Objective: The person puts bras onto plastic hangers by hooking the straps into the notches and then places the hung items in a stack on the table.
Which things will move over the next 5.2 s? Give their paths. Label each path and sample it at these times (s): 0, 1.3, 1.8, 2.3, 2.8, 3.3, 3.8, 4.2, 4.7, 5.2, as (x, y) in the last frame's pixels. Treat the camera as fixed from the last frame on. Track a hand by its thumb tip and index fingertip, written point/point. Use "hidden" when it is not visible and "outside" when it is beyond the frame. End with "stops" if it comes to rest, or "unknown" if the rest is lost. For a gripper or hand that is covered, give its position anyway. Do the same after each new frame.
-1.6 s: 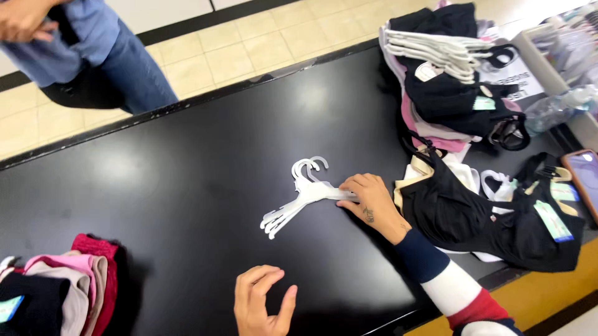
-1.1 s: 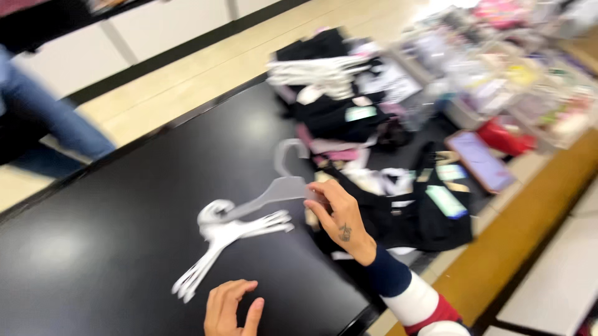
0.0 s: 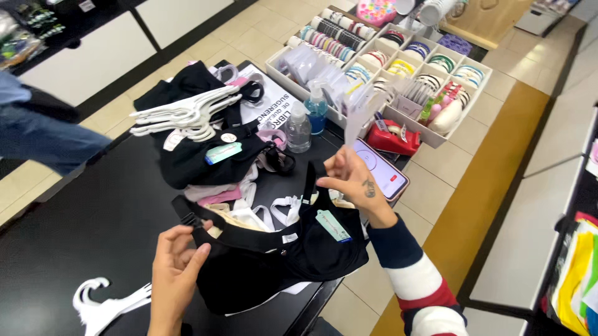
translucent plastic hanger: (360, 117) outside outside outside outside outside outside outside outside outside
black bra with green tag: (285, 254) outside outside outside outside outside outside outside outside outside
left hand: (206, 247)/(193, 234) outside outside outside outside outside outside outside outside outside
right hand: (318, 182)/(344, 167) outside outside outside outside outside outside outside outside outside

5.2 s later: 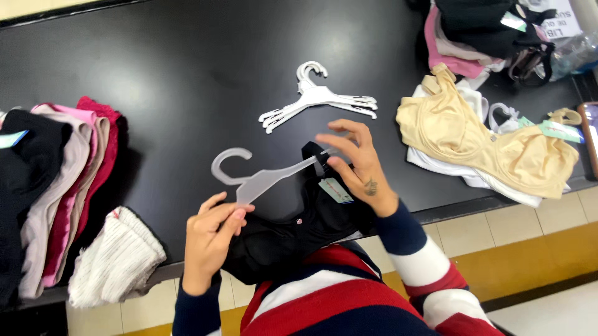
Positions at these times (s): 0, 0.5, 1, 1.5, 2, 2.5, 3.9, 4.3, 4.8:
translucent plastic hanger: (259, 184) (248, 162) (260, 139) (342, 105) (413, 72) (396, 69) (385, 88) (388, 96) (378, 112)
black bra with green tag: (299, 229) (279, 227) (278, 201) (360, 208) (378, 178) (378, 190) (345, 184) (363, 195) (357, 200)
left hand: (241, 210)/(253, 208) (223, 193)/(232, 194) (224, 179)/(233, 178) (289, 187)/(217, 152) (318, 181)/(290, 170) (324, 214)/(330, 198) (401, 156)/(373, 127) (436, 199)/(390, 145) (423, 216)/(387, 170)
right hand: (332, 156)/(318, 138) (316, 139)/(309, 147) (338, 126)/(341, 140) (364, 93)/(369, 119) (441, 60)/(433, 91) (416, 59)/(414, 86) (417, 67)/(404, 102) (424, 79)/(400, 98) (413, 91)/(395, 118)

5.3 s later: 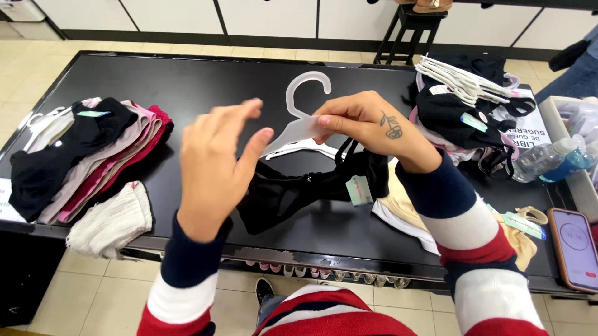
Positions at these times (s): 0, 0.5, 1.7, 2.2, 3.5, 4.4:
translucent plastic hanger: (303, 129) (293, 115) (358, 117) (357, 125) (301, 114) (88, 95)
black bra with green tag: (308, 187) (302, 183) (331, 189) (339, 185) (309, 185) (140, 165)
left hand: (266, 131)/(259, 106) (271, 127)/(272, 145) (276, 142)/(284, 145) (290, 160)/(285, 152) (240, 155)/(233, 135) (57, 155)/(34, 134)
right hand: (317, 119)/(309, 135) (366, 119)/(359, 117) (377, 111)/(373, 125) (379, 114)/(374, 126) (323, 103)/(315, 115) (95, 80)/(97, 90)

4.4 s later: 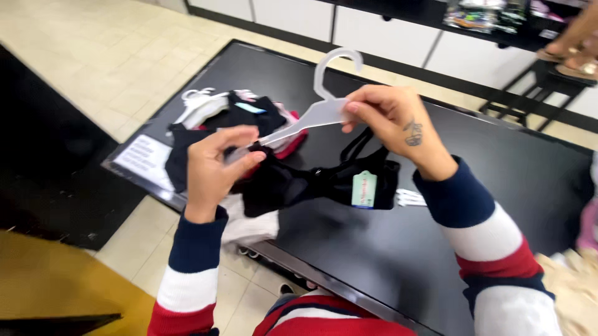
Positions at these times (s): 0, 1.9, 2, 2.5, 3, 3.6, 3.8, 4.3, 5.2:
translucent plastic hanger: (324, 112) hidden hidden hidden hidden hidden hidden hidden (222, 94)
black bra with green tag: (318, 182) (249, 121) stops
white hanger with red size sticker: hidden (456, 206) (454, 210) (463, 208) outside outside outside outside (460, 202)
beige bra: (572, 294) (572, 294) (572, 294) (572, 294) (572, 294) outside outside (475, 280) (350, 259)
left hand: (266, 155)/(256, 130) (288, 229)/(295, 217) (285, 231)/(291, 220) (402, 248)/(410, 244) (564, 283)/(554, 264) (565, 287)/(544, 274) (556, 273)/(545, 270) (385, 275)/(402, 229) (330, 194)/(332, 183)
right hand: (347, 104)/(340, 112) (485, 226)/(492, 224) (477, 232)/(486, 227) (491, 231)/(492, 232) outside outside outside outside (439, 223)/(447, 235)

